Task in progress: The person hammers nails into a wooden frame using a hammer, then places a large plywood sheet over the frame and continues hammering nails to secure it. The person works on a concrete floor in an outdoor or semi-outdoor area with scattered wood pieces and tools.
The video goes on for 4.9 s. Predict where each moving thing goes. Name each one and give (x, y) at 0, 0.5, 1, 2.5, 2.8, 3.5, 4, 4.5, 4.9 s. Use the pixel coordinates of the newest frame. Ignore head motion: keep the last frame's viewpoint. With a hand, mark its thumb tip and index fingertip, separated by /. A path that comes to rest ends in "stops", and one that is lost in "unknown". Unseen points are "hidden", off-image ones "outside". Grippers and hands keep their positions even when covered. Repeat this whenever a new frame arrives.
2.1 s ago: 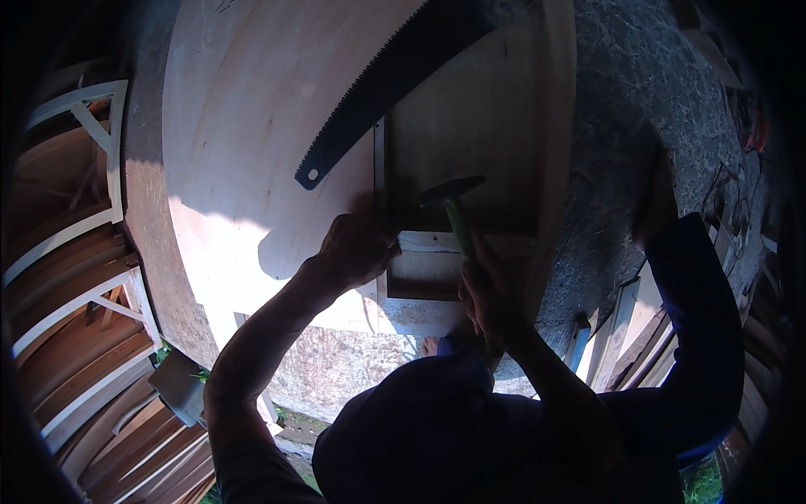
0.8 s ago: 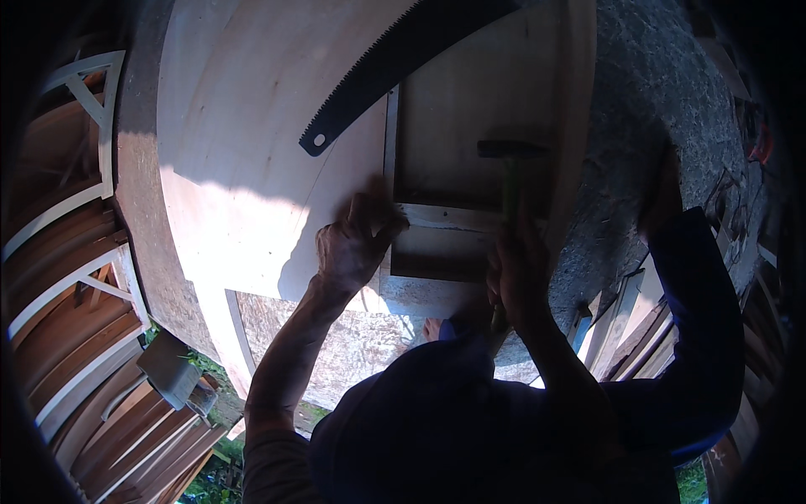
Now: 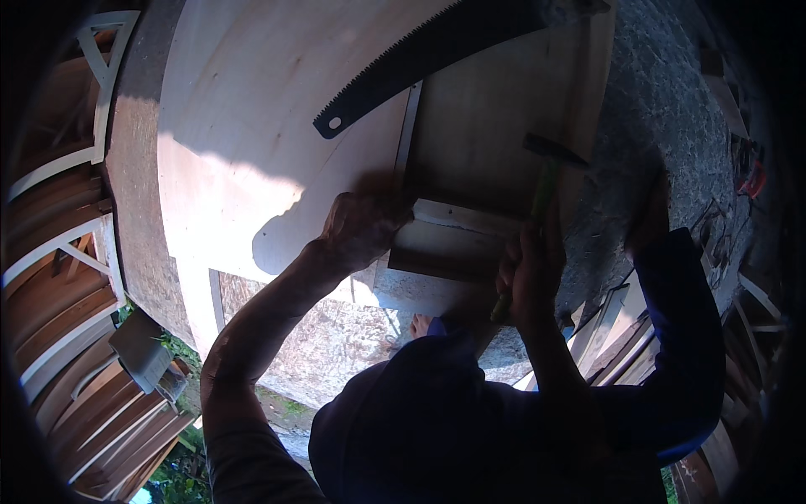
hammer with green handle: (547, 186) (486, 199) (453, 219) (470, 197) (475, 192) (441, 140) (425, 52) (633, 39) (673, 67)
left hand: (404, 217)/(422, 186) (412, 219)/(417, 184) (412, 215)/(393, 194) (400, 215)/(384, 183) (403, 216)/(380, 194) (372, 168)/(389, 157) (455, 206)/(435, 166) (443, 239)/(409, 199) (432, 246)/(401, 206)
right hand: (506, 230)/(515, 195) (488, 240)/(500, 202) (468, 246)/(480, 207) (456, 236)/(470, 197) (464, 232)/(478, 195) (435, 201)/(443, 169) (470, 108)/(480, 94) (635, 78)/(643, 76) (670, 90)/(672, 84)

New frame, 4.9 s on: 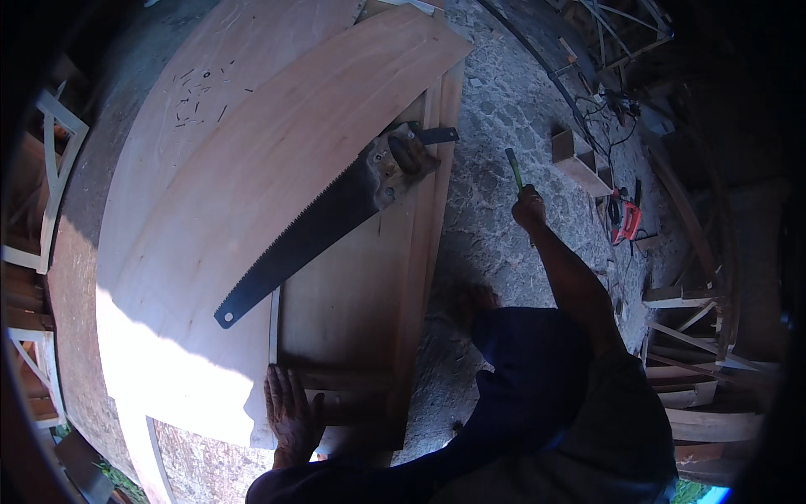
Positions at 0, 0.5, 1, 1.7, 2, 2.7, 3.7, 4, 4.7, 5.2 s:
hammer with green handle: (516, 174) (503, 159) (496, 162) (437, 226) (359, 311) (288, 387) hidden hidden (531, 104) (531, 104)
hand saw with wooden handle: (338, 212) (338, 212) (338, 212) (338, 212) (338, 212) (338, 212) (321, 215) (322, 183) (506, 88) (496, 86)
long plywood sheet: (271, 170) (271, 170) (271, 170) (271, 170) (271, 170) (271, 170) (271, 170) (271, 170) (285, 135) (257, 109)
try square with red handle: (435, 135) (435, 135) (435, 135) (435, 135) (435, 135) (435, 135) (435, 135) (435, 135) (435, 135) (351, 152)
left hand: (317, 399)/(286, 372) (308, 424)/(281, 394) (319, 417)/(274, 397) (358, 338)/(336, 336) (376, 326)/(349, 313) (381, 324)/(356, 303) (263, 298)/(271, 282) (288, 278)/(296, 279) (276, 217)/(263, 219) (226, 159)/(226, 152)
right hand: (515, 197)/(516, 191) (490, 181)/(497, 178) (489, 186)/(492, 180) (561, 143)/(565, 135) (370, 271)/(337, 266) (325, 312)/(284, 328) (400, 193)/(378, 179) (411, 173)/(400, 157) (512, 130)/(515, 112) (386, 163)/(365, 143)

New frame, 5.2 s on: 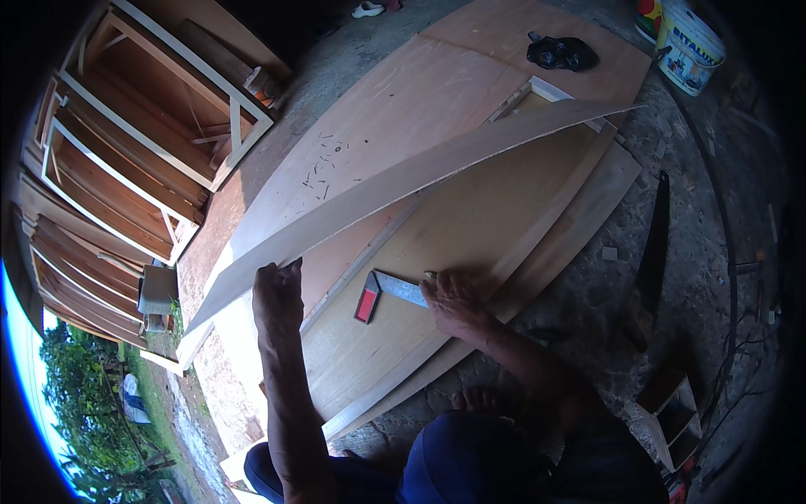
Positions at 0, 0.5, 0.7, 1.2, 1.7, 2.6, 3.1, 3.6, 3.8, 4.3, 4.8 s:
long plywood sheet: (371, 195) (333, 168) (359, 206) (428, 250) (440, 243) stops
try square with red handle: (390, 286) (380, 270) (422, 273) (500, 292) (562, 307) (680, 233) hidden hidden hidden hidden hidden
black plastic bag: (562, 53) (562, 53) (562, 53) (562, 53) (562, 53) (562, 53) (562, 53) (562, 53) (532, 56) (569, 71) (578, 99)
left hand: (266, 266)/(272, 259) (221, 275)/(218, 269) (256, 318)/(262, 309) (389, 354)/(400, 350) (343, 309)/(359, 306) (492, 258)/(498, 225) (558, 242)/(563, 221) (557, 240)/(563, 214) (547, 256)/(556, 230) (541, 269)/(554, 251) (538, 265)/(549, 249)
right hand: (432, 307)/(425, 278) (435, 288)/(424, 262) (480, 313)/(475, 277) (571, 378)/(585, 362) (595, 370)/(612, 357) (675, 278)/(689, 276) (571, 79)/(570, 70) (561, 43)/(564, 40) (563, 45)/(565, 42) (590, 81)/(586, 64) (573, 106)/(572, 106)

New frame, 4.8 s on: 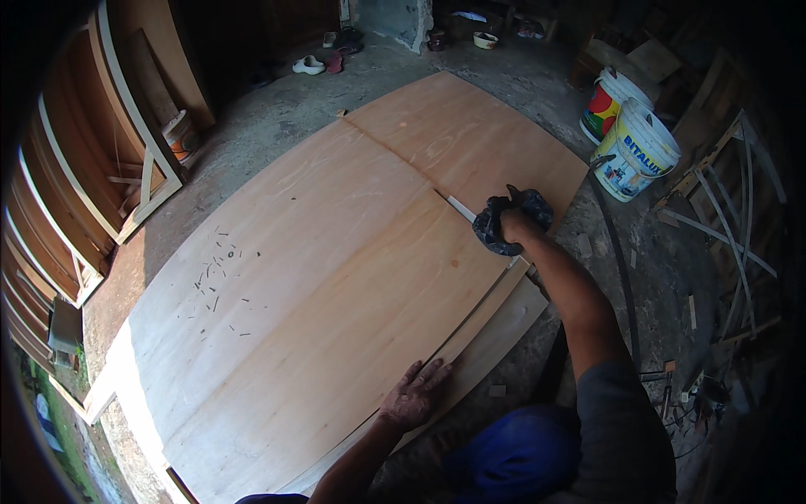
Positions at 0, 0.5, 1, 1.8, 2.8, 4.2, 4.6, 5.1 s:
black plastic bag: (510, 220) (505, 215) (523, 221) (505, 219) (516, 221) (525, 196) stops
left hand: (432, 401)/(446, 385) (442, 398)/(452, 383) (450, 395)/(463, 374) (441, 397)/(452, 379) (447, 398)/(459, 380) (450, 397)/(464, 376) (446, 398)/(454, 386) (310, 406)/(308, 383)
right hand: (503, 225)/(502, 223) (483, 217)/(489, 217) (502, 227)/(508, 224) (508, 181)/(509, 188) (530, 199)/(526, 195) (512, 248)/(501, 229) (509, 230)/(498, 211) (486, 242)/(488, 228)

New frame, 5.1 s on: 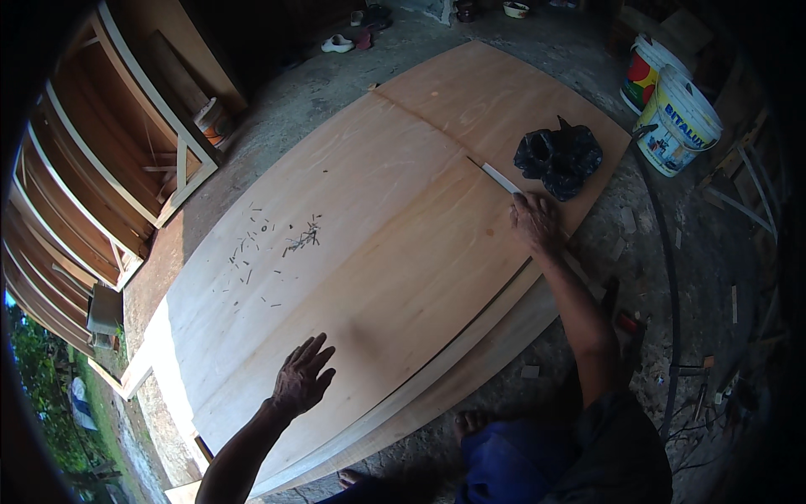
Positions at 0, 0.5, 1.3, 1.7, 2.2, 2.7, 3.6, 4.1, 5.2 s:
long plywood sheet: (378, 306) (375, 326) (394, 328) (396, 326) (400, 320) (404, 329) (402, 328) (422, 326) (422, 326)
left hand: (332, 379)/(330, 356) (229, 458)/(226, 459) (238, 455)/(236, 459) (237, 450)/(236, 455) (235, 450)/(235, 456) (233, 463)/(236, 470) (238, 466)/(237, 470) (343, 344)/(335, 309) (439, 242)/(427, 214)
right hand: (515, 210)/(517, 195) (517, 229)/(519, 217) (506, 203)/(516, 187) (499, 194)/(508, 179) (485, 183)/(491, 166) (484, 184)/(486, 167) (485, 179)/(488, 161) (487, 181)/(488, 164) (317, 218)/(321, 216)

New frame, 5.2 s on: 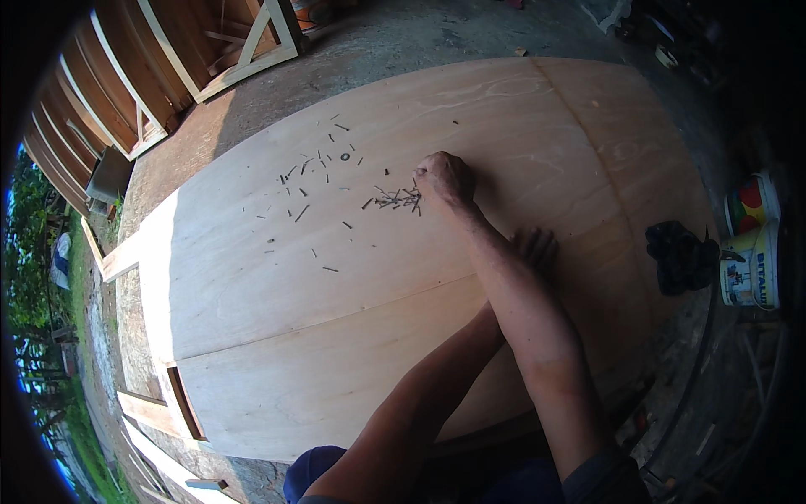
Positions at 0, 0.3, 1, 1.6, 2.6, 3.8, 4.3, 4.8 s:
hammer with green handle: hidden hidden hidden hidden (631, 454) (616, 458) (646, 241) (643, 231)
single small nail: hidden hidden (559, 176) (609, 212) hidden hidden hidden hidden
left hand: (548, 275)/(551, 241) (548, 274)/(550, 239) (535, 270)/(537, 233) (569, 252)/(578, 225) (596, 199)/(592, 192) (607, 218)/(606, 208) (609, 221)/(607, 213) (609, 225)/(607, 213)
right hand: (418, 174)/(424, 173) (405, 182)/(408, 178) (555, 178)/(552, 173) (613, 215)/(610, 206) (621, 435)/(632, 427) (604, 463)/(599, 455) (622, 292)/(647, 259) (621, 286)/(648, 244)

